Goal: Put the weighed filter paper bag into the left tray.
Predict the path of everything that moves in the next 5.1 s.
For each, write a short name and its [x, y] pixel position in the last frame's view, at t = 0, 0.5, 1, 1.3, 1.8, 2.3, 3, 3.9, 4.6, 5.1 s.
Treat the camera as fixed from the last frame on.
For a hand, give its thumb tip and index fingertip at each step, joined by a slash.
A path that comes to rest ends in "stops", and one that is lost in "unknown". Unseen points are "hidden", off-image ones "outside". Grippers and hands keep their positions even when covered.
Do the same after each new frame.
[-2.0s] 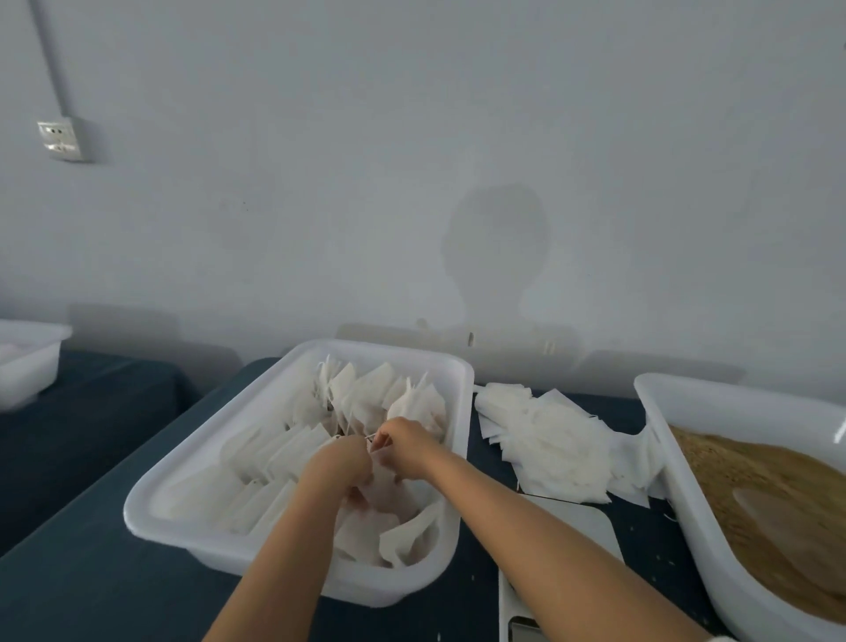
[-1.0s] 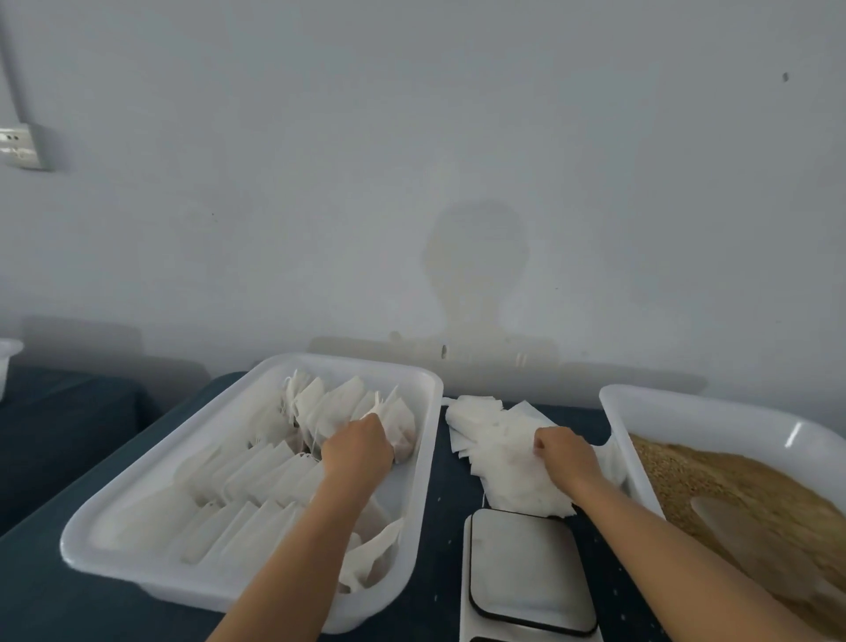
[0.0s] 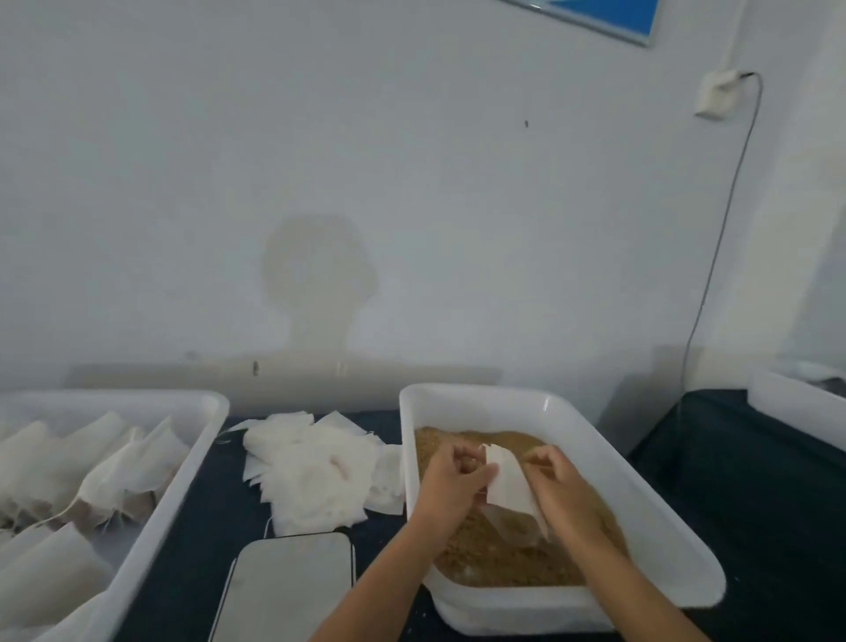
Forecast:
white filter paper bag: [512, 484] [494, 510] [495, 512] [492, 508] [496, 504] [492, 506] [490, 502] [505, 523] [461, 504] [450, 456]
clear plastic scoop: [517, 526] [517, 526] [517, 526] [517, 526] [517, 526] [517, 526] [517, 526] [517, 526] [523, 517] [541, 509]
left hand: [495, 463]/[482, 457] [500, 464]/[506, 478] [504, 462]/[501, 476] [501, 458]/[502, 476] [502, 469]/[501, 474] [502, 466]/[503, 474] [502, 474]/[505, 484] [498, 482]/[498, 491] [459, 461]/[465, 445] [447, 485]/[468, 452]
right hand: [529, 456]/[521, 456] [490, 468]/[499, 486] [501, 472]/[498, 478] [504, 467]/[499, 477] [502, 468]/[500, 478] [502, 468]/[498, 480] [499, 470]/[493, 484] [511, 492]/[522, 495] [554, 516]/[566, 519] [580, 487]/[580, 489]

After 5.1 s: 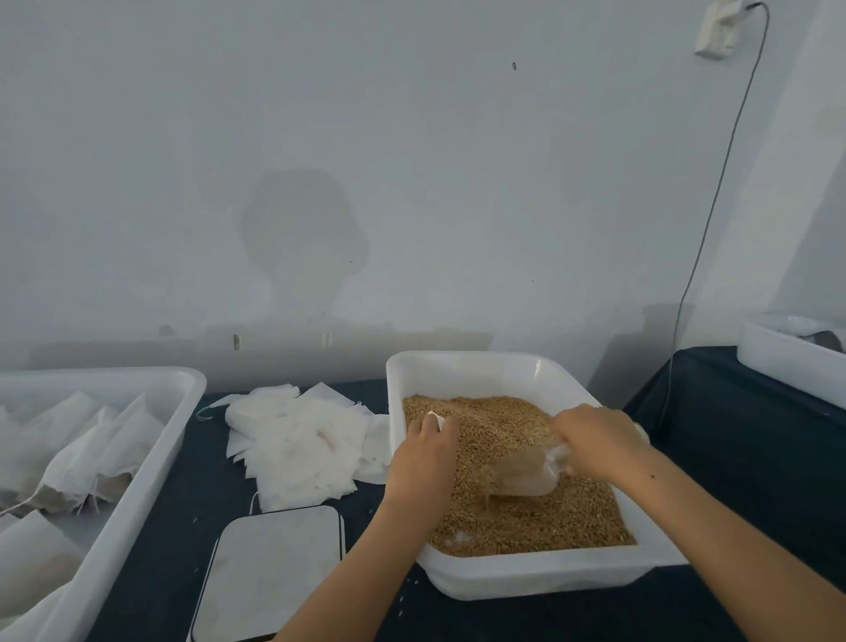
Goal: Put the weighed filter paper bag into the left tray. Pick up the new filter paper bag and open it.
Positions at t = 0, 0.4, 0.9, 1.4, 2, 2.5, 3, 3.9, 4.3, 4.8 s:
white filter paper bag: [435, 424] [442, 418] [470, 469] [476, 488] [484, 493] [468, 507] [464, 487] [408, 417] [298, 485] [279, 523]
clear plastic scoop: [529, 473] [487, 479] [568, 456] [570, 457] [565, 461] [559, 459] [561, 432] [486, 481] stops
left hand: [432, 453]/[453, 419] [434, 443]/[456, 411] [459, 468]/[478, 457] [492, 474]/[491, 459] [503, 483]/[496, 474] [494, 477]/[487, 470] [469, 444]/[463, 446] [387, 376]/[384, 390] [288, 462]/[273, 444] [257, 500]/[245, 487]
right hand: [568, 449]/[568, 451] [511, 483]/[520, 474] [624, 480]/[628, 468] [627, 476]/[628, 461] [617, 457]/[613, 438] [611, 454]/[611, 436] [614, 453]/[616, 450] [419, 404]/[415, 422] [310, 463]/[320, 487] [308, 498]/[303, 496]

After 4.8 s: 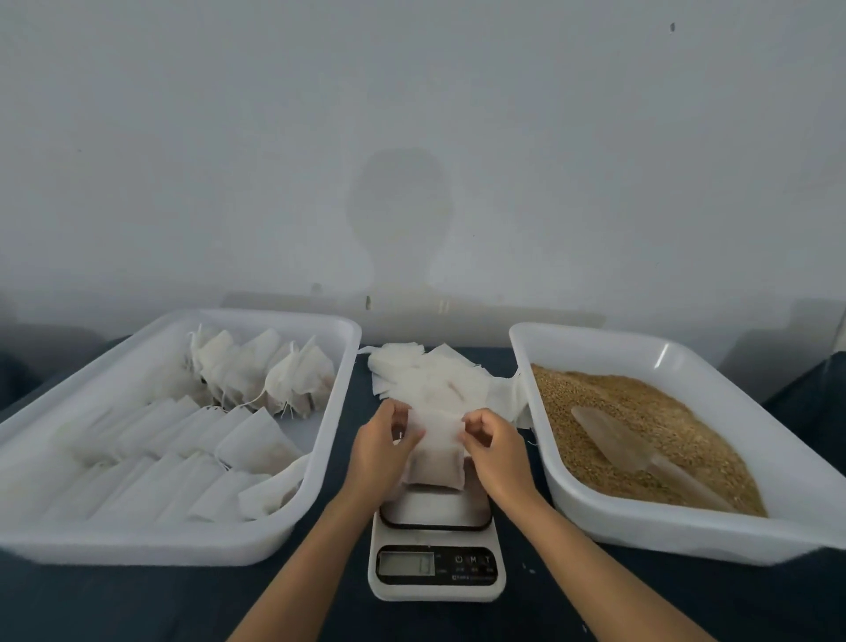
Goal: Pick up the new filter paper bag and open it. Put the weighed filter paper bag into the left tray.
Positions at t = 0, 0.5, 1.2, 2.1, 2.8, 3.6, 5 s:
white filter paper bag: [435, 449] [434, 457] [436, 459] [274, 409] [277, 435] stops
white filter paper bag: hidden hidden hidden hidden hidden [430, 405] [632, 421]
left hand: [421, 427]/[410, 415] [396, 415]/[388, 399] [439, 432]/[409, 411] [270, 387]/[258, 374] [266, 441]/[268, 423] [284, 387]/[282, 389] [617, 407]/[615, 416]
right hand: [459, 433]/[456, 430] [486, 426]/[477, 407] [449, 432]/[459, 418] [311, 388]/[282, 393] [272, 469]/[283, 446] [431, 409]/[435, 388] [669, 400]/[681, 394]

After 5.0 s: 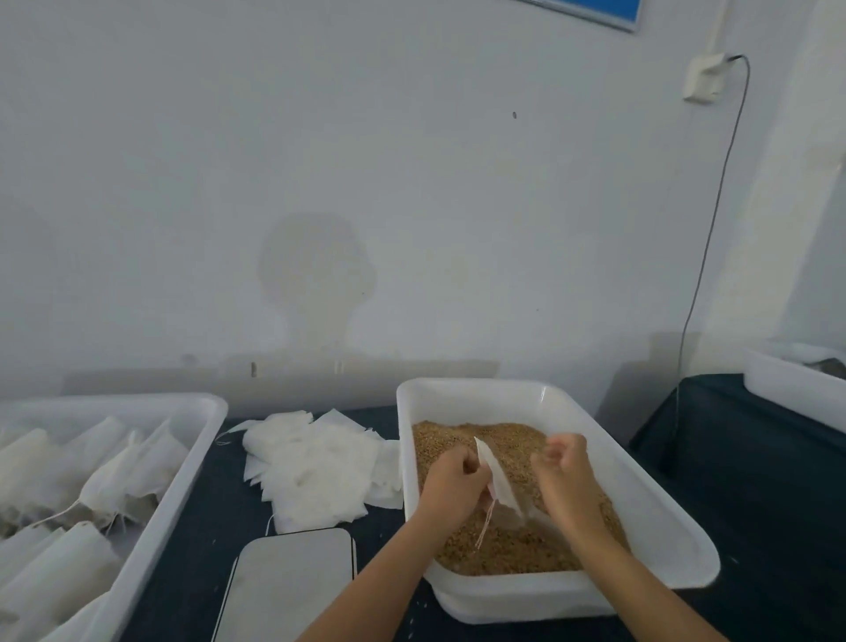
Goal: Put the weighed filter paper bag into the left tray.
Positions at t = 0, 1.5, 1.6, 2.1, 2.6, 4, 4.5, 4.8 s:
white filter paper bag: [497, 479] [482, 490] [483, 498] [476, 561] [488, 494] [495, 504] [465, 483] [463, 486]
clear plastic scoop: [529, 510] [511, 509] [523, 502] [528, 491] [548, 468] [555, 457] [548, 522] [502, 527]
left hand: [484, 466]/[480, 476] [483, 457]/[485, 450] [476, 466]/[476, 461] [477, 485]/[479, 488] [476, 484]/[486, 472] [501, 491]/[493, 489] [460, 449]/[463, 455] [456, 445]/[461, 452]
right hand: [531, 451]/[541, 444] [541, 518]/[541, 497] [565, 506]/[557, 484] [566, 479]/[560, 486] [575, 477]/[573, 472] [593, 425]/[576, 418] [584, 506]/[571, 495] [529, 518]/[518, 507]

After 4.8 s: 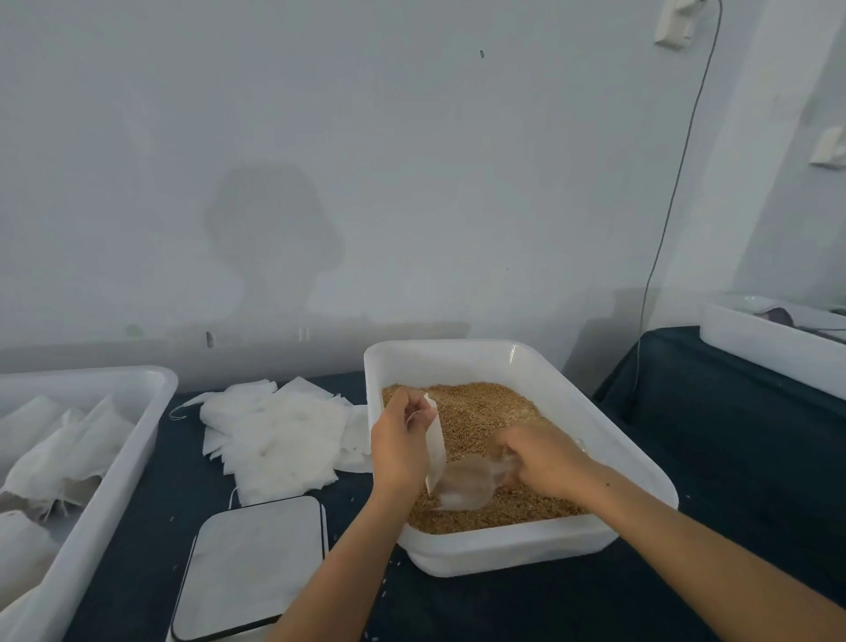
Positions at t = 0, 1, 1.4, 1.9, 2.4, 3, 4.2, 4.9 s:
white filter paper bag: [434, 446] [453, 484] [464, 481] [459, 475] [451, 452] [453, 443] [500, 453] [480, 447]
clear plastic scoop: [473, 482] [534, 423] [525, 417] [512, 398] [487, 466] hidden [480, 471] [480, 471]
left hand: [425, 406]/[431, 412] [466, 440]/[468, 443] [472, 456]/[473, 453] [453, 434]/[460, 435] [426, 416]/[437, 415] [420, 405]/[424, 409] [466, 439]/[462, 440] [479, 421]/[467, 399]
right hand: [500, 472]/[489, 462] [586, 425]/[575, 415] [570, 390]/[548, 381] [563, 387]/[538, 370] [497, 467]/[500, 463] [444, 460]/[443, 440] [499, 434]/[505, 450] [472, 434]/[481, 426]

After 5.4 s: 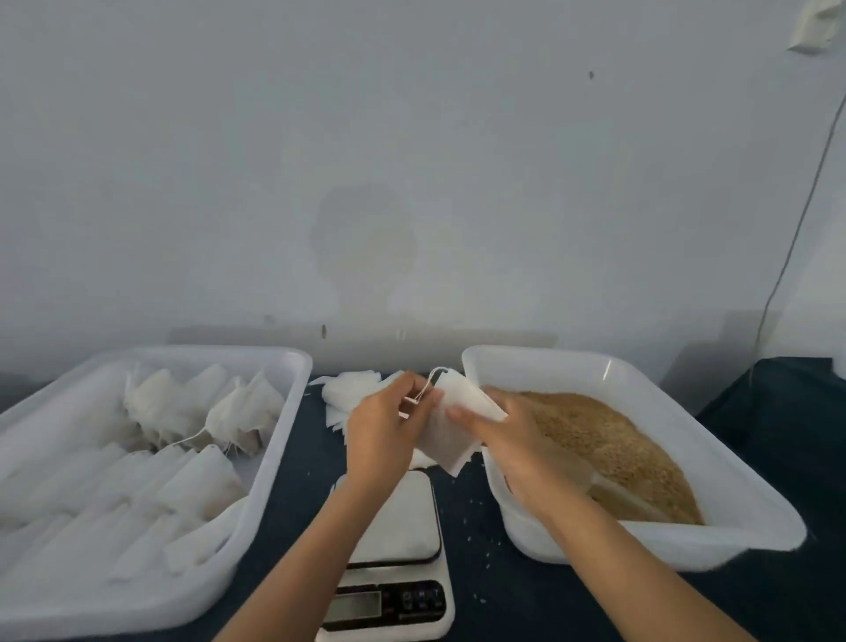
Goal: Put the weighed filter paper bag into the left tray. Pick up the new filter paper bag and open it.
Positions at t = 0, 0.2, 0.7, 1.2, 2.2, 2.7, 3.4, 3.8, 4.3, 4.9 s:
white filter paper bag: [453, 421] [399, 461] [380, 491] [383, 498] [386, 490] [264, 404] [192, 485] [194, 493] [194, 493] hidden
left hand: [434, 388]/[431, 402] [381, 435]/[369, 446] [351, 470]/[343, 461] [321, 468]/[322, 454] [389, 464]/[369, 428] [263, 379]/[250, 392] [199, 489]/[214, 481] [227, 432]/[222, 410] [246, 411]/[244, 406] [257, 400]/[261, 402]
right hand: [445, 406]/[453, 398] [398, 437]/[407, 447] [388, 457]/[383, 449] [426, 440]/[411, 423] [396, 460]/[397, 443] [323, 389]/[287, 370] [230, 486]/[240, 491] [286, 428]/[237, 437] [386, 445]/[394, 425] [396, 439]/[388, 425]

